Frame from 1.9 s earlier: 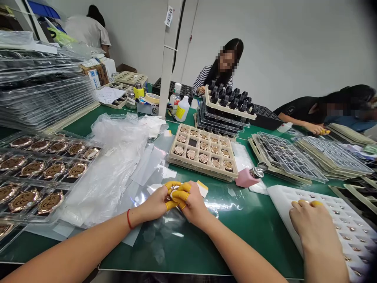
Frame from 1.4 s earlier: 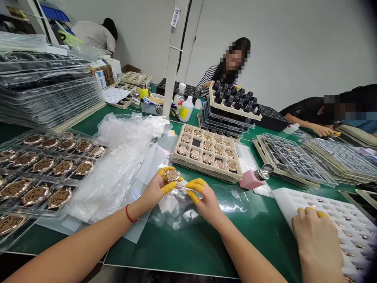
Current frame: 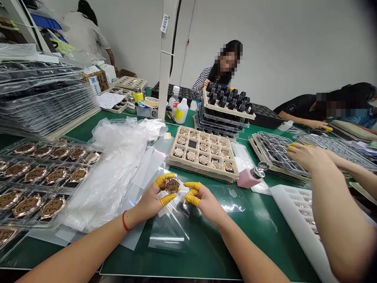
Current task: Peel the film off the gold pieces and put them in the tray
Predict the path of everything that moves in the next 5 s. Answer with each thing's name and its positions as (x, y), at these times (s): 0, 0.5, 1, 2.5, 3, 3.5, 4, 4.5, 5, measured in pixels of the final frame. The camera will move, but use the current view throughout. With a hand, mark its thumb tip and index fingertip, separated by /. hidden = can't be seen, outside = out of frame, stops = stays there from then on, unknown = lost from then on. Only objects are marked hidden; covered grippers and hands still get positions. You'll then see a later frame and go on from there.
rose-gold watch case: (172, 186) (174, 189) (175, 189) (179, 195) stops
small white and yellow card: (202, 189) (202, 189) (202, 189) (202, 189) (200, 190) (182, 197) (187, 188) (185, 192) (184, 196)
clear plastic film sheet: (170, 221) (169, 226) (169, 226) (171, 232) stops
left hand: (175, 194)/(174, 177) (178, 198)/(179, 180) (178, 198)/(180, 181) (180, 205)/(184, 186) (182, 205)/(183, 187) (181, 203)/(183, 189) (185, 205)/(184, 187) (186, 204)/(186, 194) (184, 204)/(187, 193)
right hand: (185, 195)/(183, 187) (189, 197)/(190, 201) (189, 196)/(190, 201) (183, 193)/(184, 197) (204, 195)/(204, 191) (183, 199)/(178, 198) (189, 189)/(183, 189) (189, 203)/(179, 204) (188, 201)/(180, 201)

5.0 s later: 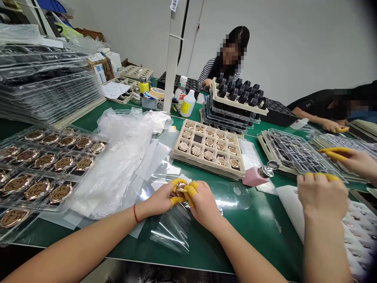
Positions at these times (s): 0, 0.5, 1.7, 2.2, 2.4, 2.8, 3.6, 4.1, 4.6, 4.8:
rose-gold watch case: (181, 189) (182, 191) (200, 136) (198, 139) stops
rose-gold watch case: (210, 142) (210, 142) (210, 142) (210, 142) (210, 142) (202, 151) (179, 189) stops
small white and yellow card: (187, 191) (204, 178) (207, 179) stops
small white wiping cloth: hidden hidden (185, 183) (185, 183) (185, 183) (185, 183) (187, 184) (182, 186) (184, 189) (184, 205)
left hand: (188, 199)/(191, 188) (187, 202)/(189, 186) (183, 191)/(186, 185) (183, 193)/(187, 186) (184, 191)/(186, 185) (184, 191)/(184, 178) (185, 201)/(185, 183) (184, 202)/(185, 183) (186, 203)/(191, 187) (187, 200)/(188, 185)
right hand: (192, 196)/(184, 195) (204, 181)/(201, 174) (204, 133)/(200, 131) (212, 141)/(211, 138) (212, 145)/(212, 141) (203, 149)/(200, 149) (190, 190)/(189, 192) (180, 195)/(177, 199) (183, 195)/(177, 198) (184, 194)/(178, 196)

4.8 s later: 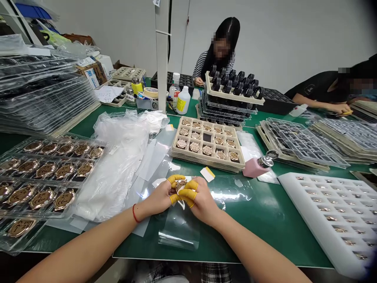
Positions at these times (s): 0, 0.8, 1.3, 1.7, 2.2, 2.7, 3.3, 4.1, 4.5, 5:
small white and yellow card: (207, 175) (207, 175) (207, 175) (207, 175) (207, 175) (205, 173) (196, 174) (189, 180) (189, 189) (189, 183)
small white wiping cloth: (182, 201) (190, 174) stops
clear plastic film sheet: (179, 225) (177, 219) (179, 213) (177, 224) stops
left hand: (188, 195)/(188, 181) (184, 192)/(184, 174) (184, 190)/(181, 172) (187, 198)/(188, 178) (187, 198)/(187, 178) (187, 194)/(186, 178) (187, 193)/(184, 178) (188, 196)/(189, 180) (187, 196)/(188, 181) (188, 199)/(190, 184)
right hand: (184, 190)/(179, 192) (188, 191)/(190, 193) (196, 179)/(198, 184) (188, 187)/(188, 190) (187, 186)/(189, 190) (205, 179)/(207, 176) (200, 178)/(200, 178) (192, 181)/(186, 181) (198, 193)/(186, 194) (192, 184)/(190, 187)

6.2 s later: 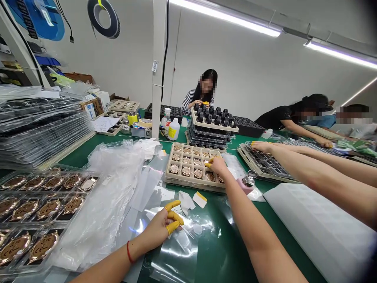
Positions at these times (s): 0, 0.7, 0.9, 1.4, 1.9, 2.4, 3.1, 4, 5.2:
rose-gold watch case: (208, 164) (174, 210) (175, 211) (174, 218) (174, 210) (164, 198) (172, 209) (167, 202) (178, 215)
small white wiping cloth: (186, 201) (184, 202) (187, 204) (174, 217) (189, 200) (168, 225) (168, 225) (168, 225) hidden
clear plastic film sheet: (176, 253) (176, 253) (176, 253) (176, 253) (176, 253) (176, 253) (177, 247) (175, 243) (176, 256)
left hand: (181, 221)/(181, 202) (181, 221)/(180, 201) (182, 221)/(179, 203) (185, 226)/(184, 208) (180, 216)/(176, 200) (172, 202)/(164, 189) (171, 206)/(176, 204) (174, 203)/(172, 198) (184, 225)/(183, 203)
right hand: (206, 164)/(210, 164) (181, 201)/(179, 196) (189, 200)/(187, 202) (178, 218)/(177, 221) (191, 198)/(188, 196) (185, 224)/(181, 210) (189, 211)/(184, 204) (187, 211)/(187, 213) (186, 208)/(185, 207)

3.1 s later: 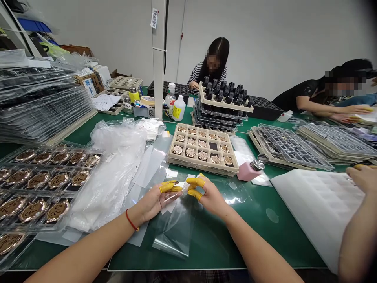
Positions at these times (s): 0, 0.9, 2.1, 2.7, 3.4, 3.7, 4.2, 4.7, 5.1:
rose-gold watch case: (173, 187) (168, 181) (179, 193) (178, 189) (177, 192) (175, 188) (216, 149) (214, 146) (214, 146)
small white and yellow card: (201, 177) (201, 177) (201, 177) (187, 190) (183, 193) (196, 180) (199, 180) stops
clear plastic film sheet: (175, 222) (174, 219) (173, 233) stops
left hand: (172, 185)/(177, 183) (175, 182)/(173, 178) (184, 202)/(185, 183) (182, 199)/(182, 182) (184, 201)/(185, 186) (182, 197)/(179, 180) (183, 196)/(178, 178) (184, 197)/(183, 188) (186, 203)/(181, 188)
right hand: (191, 190)/(185, 184) (188, 190)/(188, 192) (188, 187)/(187, 187) (187, 193)/(183, 193) (187, 198)/(177, 199) (197, 178)/(194, 172) (213, 150)/(211, 147) unknown

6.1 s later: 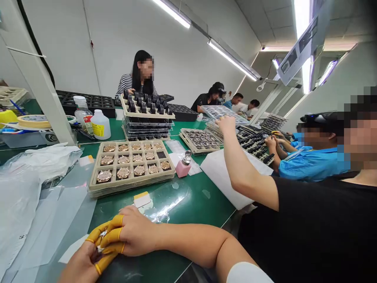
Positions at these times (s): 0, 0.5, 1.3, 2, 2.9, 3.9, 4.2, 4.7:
rose-gold watch case: (103, 238) (91, 243) (72, 239) (88, 234) (89, 242) (94, 236) stops
small white and yellow card: (142, 199) (142, 199) (142, 199) (142, 199) (142, 199) (142, 199) (143, 200) (115, 225)
small white wiping cloth: (107, 232) (83, 254) (72, 224) stops
left hand: (121, 246)/(114, 228) (116, 245)/(115, 221) (100, 234)/(88, 218) (108, 236)/(103, 215) (115, 242)/(112, 220) (115, 239)/(110, 217) (115, 236)/(110, 217) (116, 239)/(113, 218)
right hand: (108, 246)/(108, 236) (111, 234)/(101, 243) (94, 251)/(89, 254) (118, 215)/(124, 217) (104, 231)/(111, 234) (133, 206)/(130, 202) (146, 203)/(145, 196) (118, 224)/(111, 228)

